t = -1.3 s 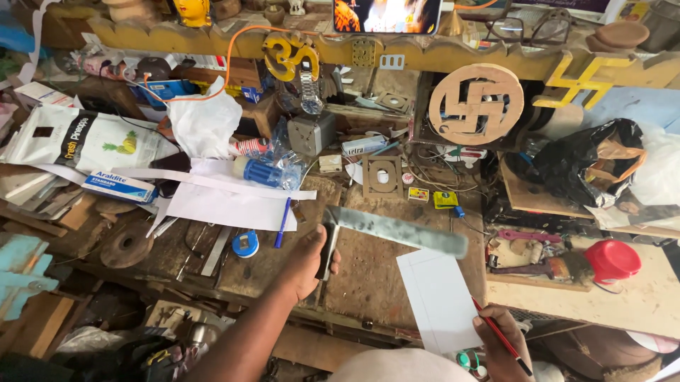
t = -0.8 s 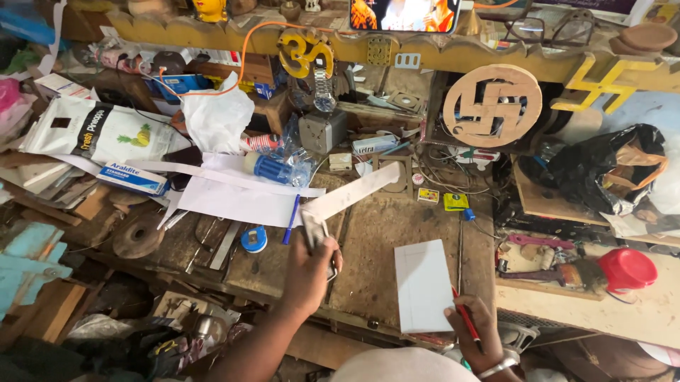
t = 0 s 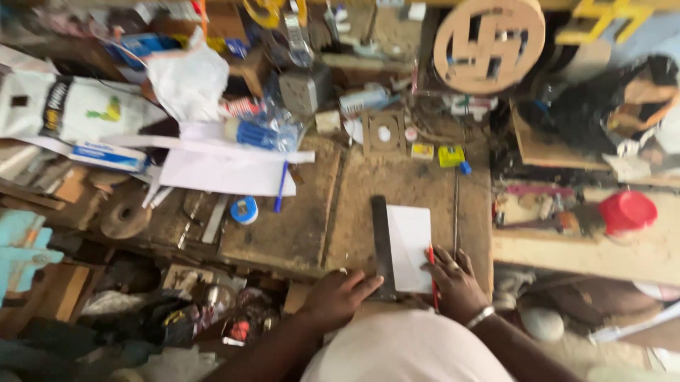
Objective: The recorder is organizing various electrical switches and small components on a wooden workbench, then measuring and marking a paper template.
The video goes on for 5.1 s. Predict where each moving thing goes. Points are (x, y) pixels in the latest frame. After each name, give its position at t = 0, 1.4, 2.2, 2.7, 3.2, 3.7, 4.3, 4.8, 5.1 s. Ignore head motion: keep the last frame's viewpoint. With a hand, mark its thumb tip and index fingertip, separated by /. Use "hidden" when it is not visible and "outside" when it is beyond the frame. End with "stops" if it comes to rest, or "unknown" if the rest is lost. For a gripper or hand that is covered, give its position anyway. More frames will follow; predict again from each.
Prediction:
metal try square: (382, 248) (404, 260) (404, 258) stops
left hand: (355, 300)/(380, 279) (373, 305)/(400, 284) (379, 294)/(403, 284) (378, 292)/(400, 282) (372, 299)/(398, 280) (378, 307)/(396, 279) stops

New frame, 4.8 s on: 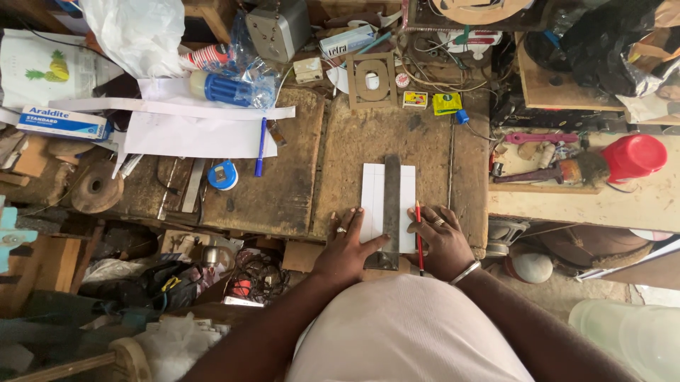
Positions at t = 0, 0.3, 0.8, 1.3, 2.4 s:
red pencil: (419, 238) (419, 238) (432, 204) (416, 208) (426, 201)
left hand: (368, 268)/(387, 240) (367, 267)/(387, 240) (373, 276)/(386, 240) (378, 277)/(385, 240) (381, 279)/(385, 240)
right hand: (405, 257)/(411, 230) (408, 257)/(411, 226) (414, 196)/(411, 186) (408, 204)/(409, 192) (411, 193)/(408, 189)

